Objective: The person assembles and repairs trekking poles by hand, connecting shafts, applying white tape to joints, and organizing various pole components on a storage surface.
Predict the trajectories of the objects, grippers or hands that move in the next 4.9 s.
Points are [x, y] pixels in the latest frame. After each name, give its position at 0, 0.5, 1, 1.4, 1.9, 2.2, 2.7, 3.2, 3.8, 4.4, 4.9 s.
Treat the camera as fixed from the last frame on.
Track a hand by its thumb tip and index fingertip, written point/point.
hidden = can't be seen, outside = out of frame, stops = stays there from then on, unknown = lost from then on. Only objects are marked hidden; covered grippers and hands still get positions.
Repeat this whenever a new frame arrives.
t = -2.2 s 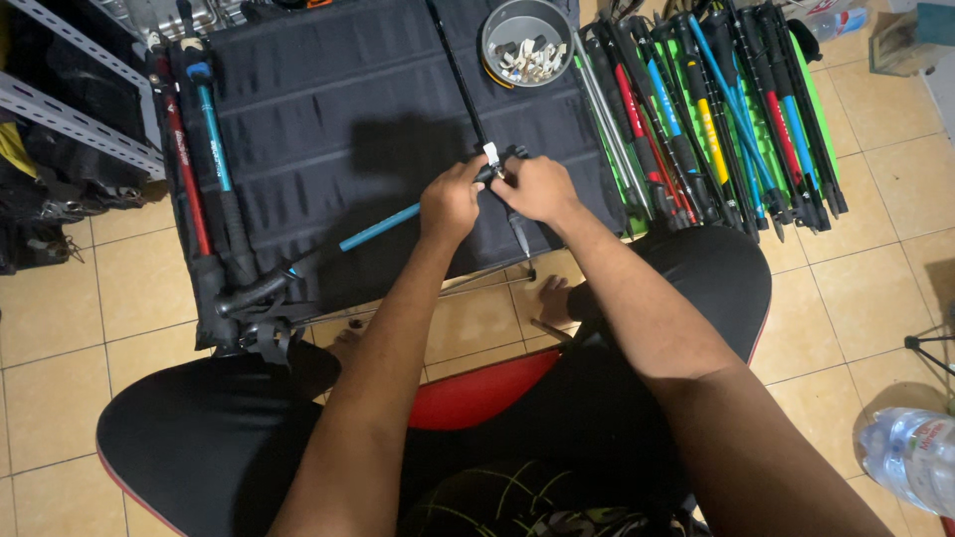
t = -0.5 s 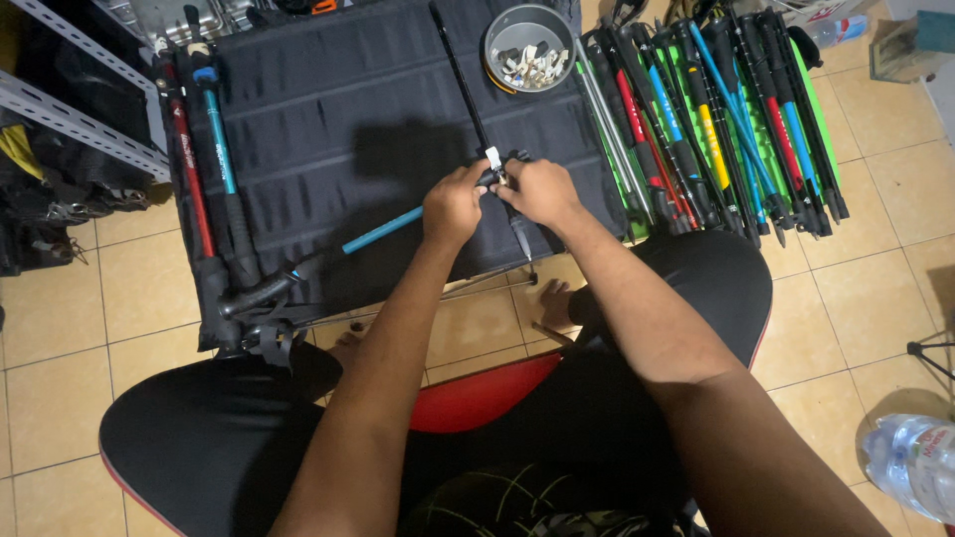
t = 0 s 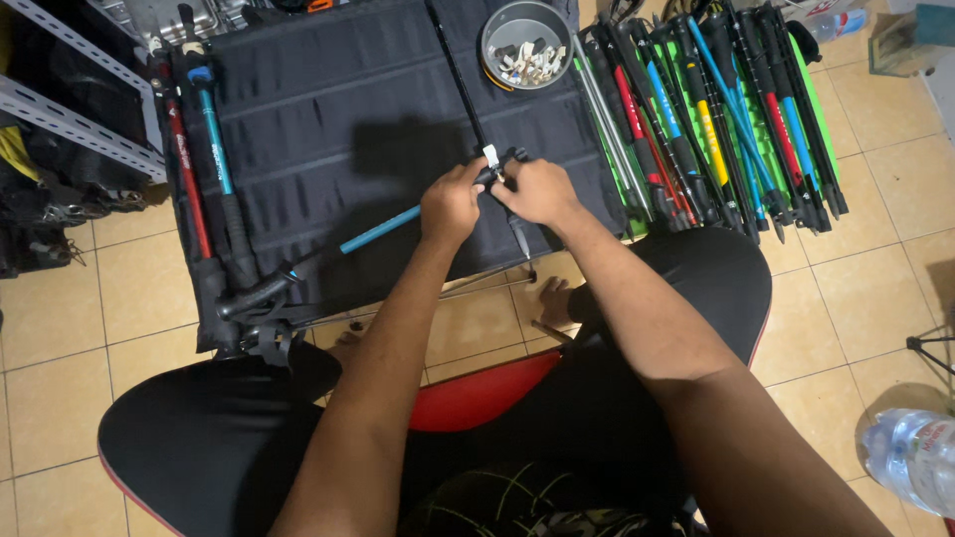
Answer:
small piece of white tape: [491, 155] [491, 155] [491, 155] [491, 155] [491, 155] [491, 155] [491, 155] [486, 161] [490, 127] hidden hidden
right hand: [494, 185]/[510, 184] [499, 188]/[509, 185] [492, 187]/[509, 185] [499, 187]/[511, 185] [522, 138]/[514, 136] [523, 122]/[517, 120] [517, 119]/[504, 112] [489, 152]/[496, 153] [490, 138]/[493, 132] [529, 88]/[518, 88] [509, 178]/[507, 164]

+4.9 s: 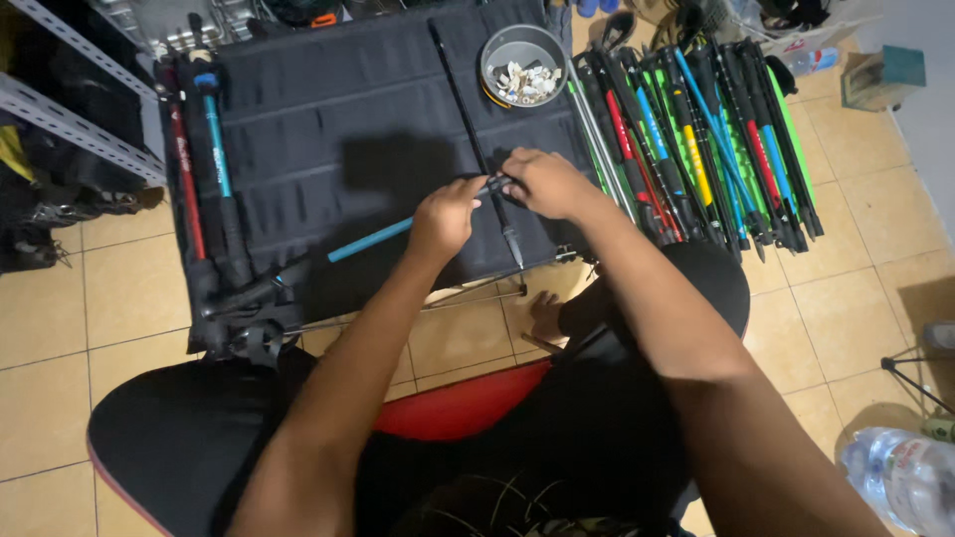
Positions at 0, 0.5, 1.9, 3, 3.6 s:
blue trekking pole with black handle: [352, 248] [243, 264] [267, 250] stops
black inner pole shaft with metal end: hidden hidden [519, 194] [563, 184] [573, 179]
left hand: [477, 200]/[485, 180] [438, 254]/[433, 223] [425, 225]/[425, 207] [423, 226]/[424, 207] [422, 241]/[424, 221]
right hand: [508, 191]/[506, 178] [461, 242]/[472, 232] [453, 219]/[463, 215] [463, 216]/[471, 211] [473, 196]/[468, 179]

